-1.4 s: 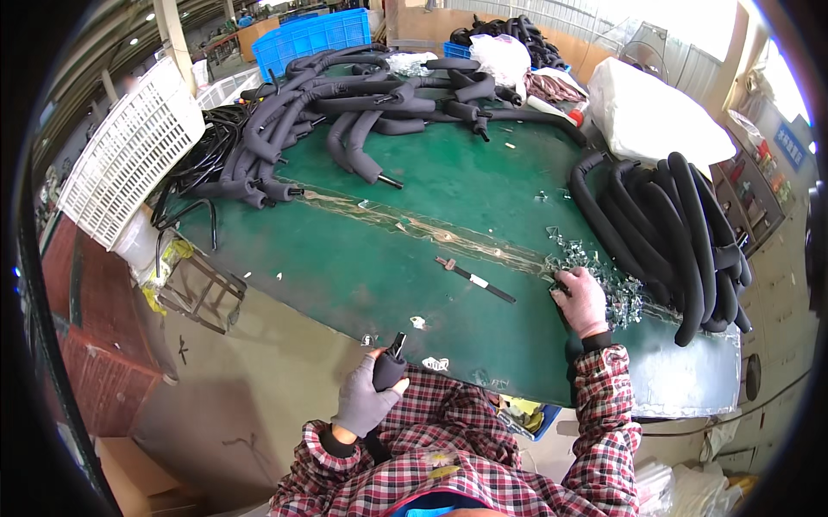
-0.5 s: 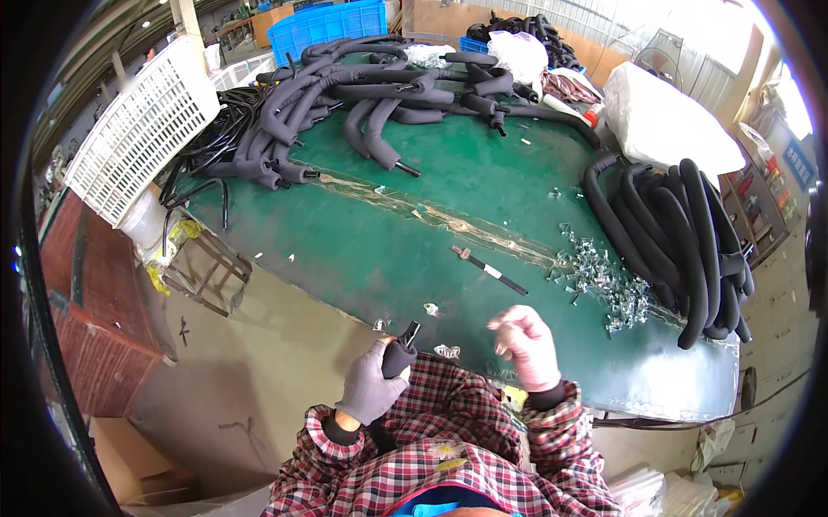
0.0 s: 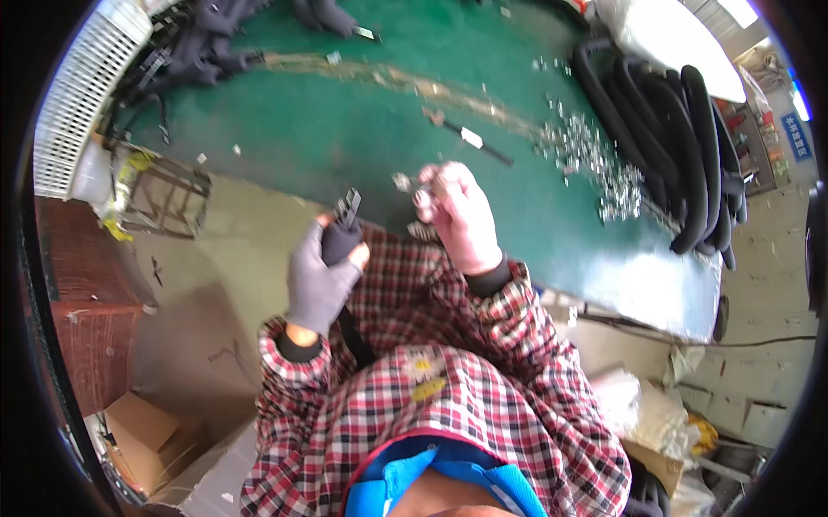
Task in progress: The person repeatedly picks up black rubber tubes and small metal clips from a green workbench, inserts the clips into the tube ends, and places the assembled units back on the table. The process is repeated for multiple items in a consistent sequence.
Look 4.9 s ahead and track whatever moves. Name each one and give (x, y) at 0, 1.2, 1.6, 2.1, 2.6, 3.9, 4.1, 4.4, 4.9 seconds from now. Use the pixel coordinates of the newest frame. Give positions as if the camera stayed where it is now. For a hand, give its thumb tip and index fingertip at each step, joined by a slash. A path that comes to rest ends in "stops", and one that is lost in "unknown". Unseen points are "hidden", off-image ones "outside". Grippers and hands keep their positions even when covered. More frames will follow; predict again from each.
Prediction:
black foam-covered tube: (340, 240) (346, 277) (354, 281) (356, 277) (355, 272) (390, 276) (391, 269) (385, 261) (383, 274)
black flat insertion tool with white band: (471, 137) (471, 137) (471, 137) (471, 137) (471, 137) (471, 137) (471, 137) (475, 142) (476, 203)
small metal clip: (423, 196) hidden hidden hidden hidden (402, 244) (415, 228) (410, 229) (410, 239)
left hand: (362, 248)/(342, 222) (365, 288)/(353, 254) (368, 292)/(360, 254) (373, 285)/(359, 250) (375, 280)/(360, 245) (402, 281)/(390, 248) (398, 270)/(389, 232) (394, 268)/(391, 232) (388, 282)/(380, 250)
right hand: (441, 177)/(437, 179) (384, 271)/(362, 273) (381, 272)/(362, 271) (385, 273)/(369, 266) (386, 267)/(376, 259) (411, 235)/(401, 231) (425, 218)/(414, 203) (474, 151)/(481, 147) (480, 208)/(476, 196)

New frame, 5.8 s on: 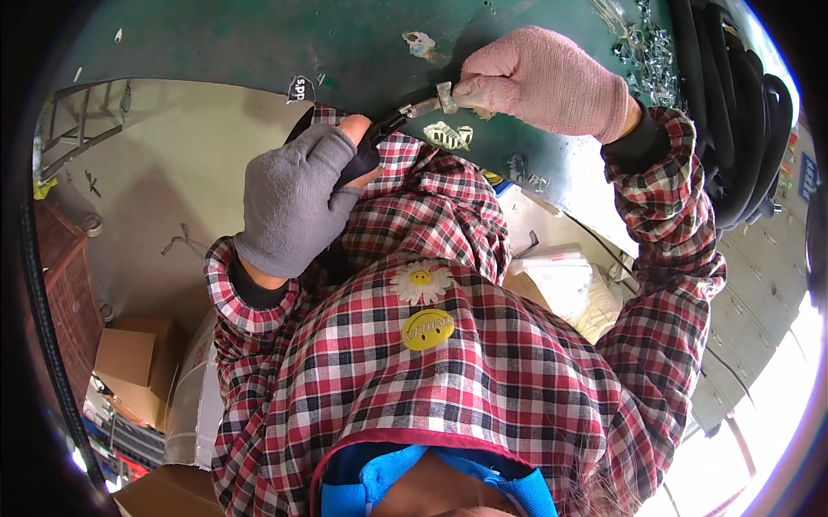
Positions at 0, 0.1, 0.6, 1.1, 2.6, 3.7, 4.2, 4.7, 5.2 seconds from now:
black foam-covered tube: (362, 156) (363, 159) (372, 170) (373, 169) (400, 151) (357, 110) (335, 107) (354, 143) (321, 140)
black flat insertion tool with white band: (466, 93) (466, 95) (467, 106) (448, 115) outside stops
left hand: (359, 169)/(367, 114) (359, 171)/(370, 115) (364, 180)/(376, 126) (357, 179)/(371, 131) (199, 136)/(188, 117) (389, 123)/(385, 82) (379, 106)/(353, 74) (383, 146)/(362, 116) (359, 140)/(339, 121)
right hand: (457, 100)/(467, 101) (456, 99)/(466, 97) (460, 112)/(485, 118) (445, 117)/(477, 116) (390, 163)/(385, 124) (587, 84)/(578, 83) (396, 118)/(398, 106) (397, 121)/(363, 119) (389, 131)/(314, 119)

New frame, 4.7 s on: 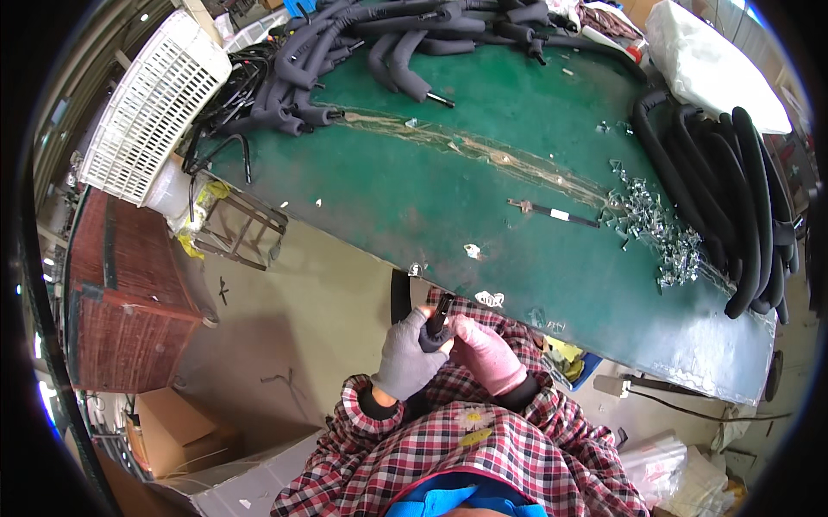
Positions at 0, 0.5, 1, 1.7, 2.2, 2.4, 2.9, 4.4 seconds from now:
black foam-covered tube: (433, 336) (413, 331) (405, 332) (431, 329) (443, 329) (449, 322) (430, 296) (440, 306)
black flat insertion tool with white band: (558, 215) (558, 215) (558, 215) (558, 215) (558, 215) (558, 215) (538, 209) (495, 280)
left hand: (452, 340)/(440, 319) (437, 334)/(426, 321) (429, 331)/(419, 315) (442, 328)/(444, 316) (448, 328)/(447, 314) (451, 325)/(448, 312) (439, 302)/(437, 281) (441, 312)/(446, 285)
right hand: (461, 324)/(440, 323) (454, 327)/(410, 317) (445, 323)/(418, 309) (474, 285)/(446, 282) (470, 291)/(446, 294) (469, 295)/(445, 295) (531, 215)/(533, 203) (490, 282)/(489, 278)

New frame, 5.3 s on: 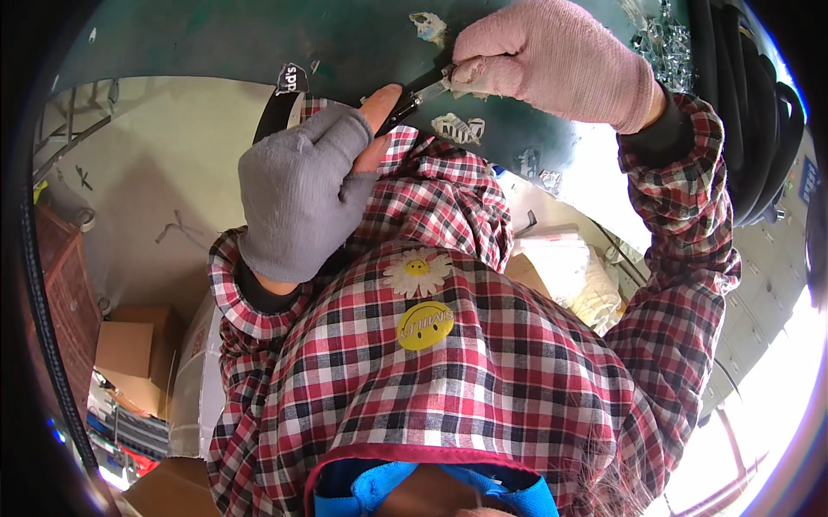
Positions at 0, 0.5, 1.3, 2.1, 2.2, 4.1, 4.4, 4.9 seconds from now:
black foam-covered tube: (388, 121) (388, 112) (187, 278) (795, 164) (789, 156) (784, 151) stops
black foam-covered tube: hidden hidden hidden hidden hidden (49, 236) (100, 267) (209, 115)
black flat insertion tool with white band: (459, 72) (434, 77) outside outside stops
left hand: (366, 142)/(393, 84) (364, 127)/(396, 78) (125, 313)/(107, 246) unknown
right hand: (464, 80)/(481, 77) (446, 84)/(463, 75) outside (786, 172)/(795, 169) (782, 169)/(791, 168) (143, 239)/(109, 177) (193, 207)/(156, 180) outside

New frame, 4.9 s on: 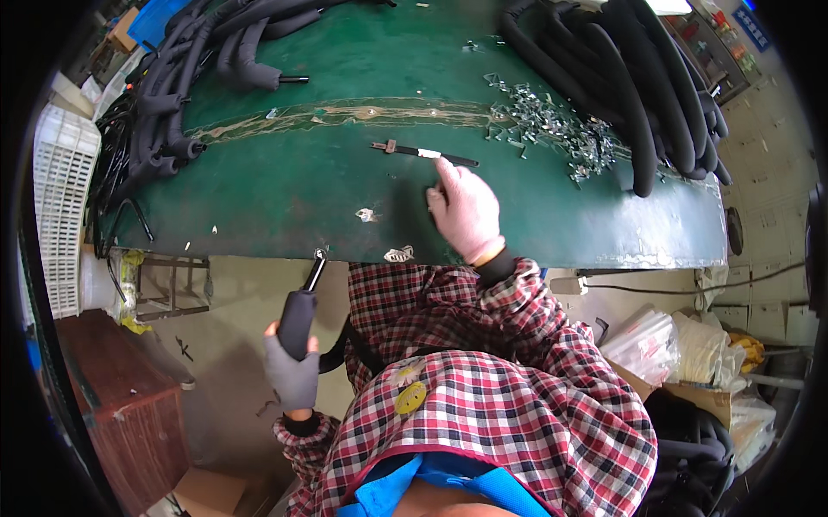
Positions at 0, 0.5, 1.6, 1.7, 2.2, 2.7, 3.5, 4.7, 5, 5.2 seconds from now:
black foam-covered tube: (296, 326) (354, 349) (347, 297) (359, 292) (363, 292) (365, 282) (352, 296) (350, 296) (345, 298) (352, 297)
rusty flat metal tool: hidden hidden (350, 62) (355, 61) (412, 77) (442, 102) stops
small metal clip: hidden hidden hidden hidden hidden hidden (508, 173) (389, 270) (373, 279) (376, 280)
left hand: (312, 341)/(279, 319) (376, 370)/(343, 338) (368, 298)/(342, 272) (381, 294)/(353, 267) (383, 292)/(358, 258) (386, 282)/(365, 258) (371, 292)/(353, 268) (370, 291)/(355, 263) (366, 289)/(347, 266) (370, 288)/(354, 267)
right hand: (431, 190)/(431, 166) (334, 300)/(333, 299) (415, 133)/(416, 125) (388, 95)/(396, 87) (445, 95)/(449, 90) (529, 159)/(523, 150) (507, 180)/(502, 175) (389, 275)/(391, 275) (372, 286)/(367, 281) (375, 289)/(371, 284)

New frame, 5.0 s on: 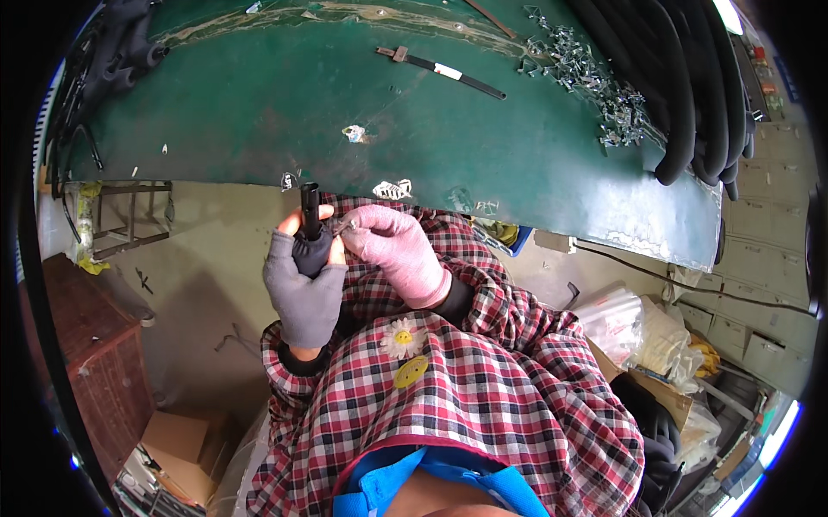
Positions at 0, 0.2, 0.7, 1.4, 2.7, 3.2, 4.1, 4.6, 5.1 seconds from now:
black foam-covered tube: (312, 249) (321, 249) (321, 262) (328, 251) (364, 220) (359, 208) (354, 207) (368, 221) (372, 222)
black flat insertion tool with white band: (445, 71) (445, 71) (445, 71) (445, 71) (445, 71) (441, 72) (420, 167) (425, 176) (418, 181)
small metal clip: (349, 226) (353, 227) (339, 231) (348, 226) hidden (373, 179) (369, 185) (378, 202) hidden
left hand: (339, 239)/(318, 208) (345, 238)/(326, 209) (341, 252)/(327, 223) (348, 247)/(337, 214) (372, 226)/(356, 200) (364, 214)/(360, 174) (351, 220)/(352, 182) (360, 238)/(366, 192) (369, 236)/(369, 200)
right hand: (347, 235)/(342, 228) (351, 240)/(346, 233) (351, 231)/(334, 226) (358, 227)/(334, 224) (377, 183)/(348, 179) (430, 74)/(436, 60) (418, 170)/(417, 163) (416, 180)/(426, 178) (413, 184)/(434, 179)

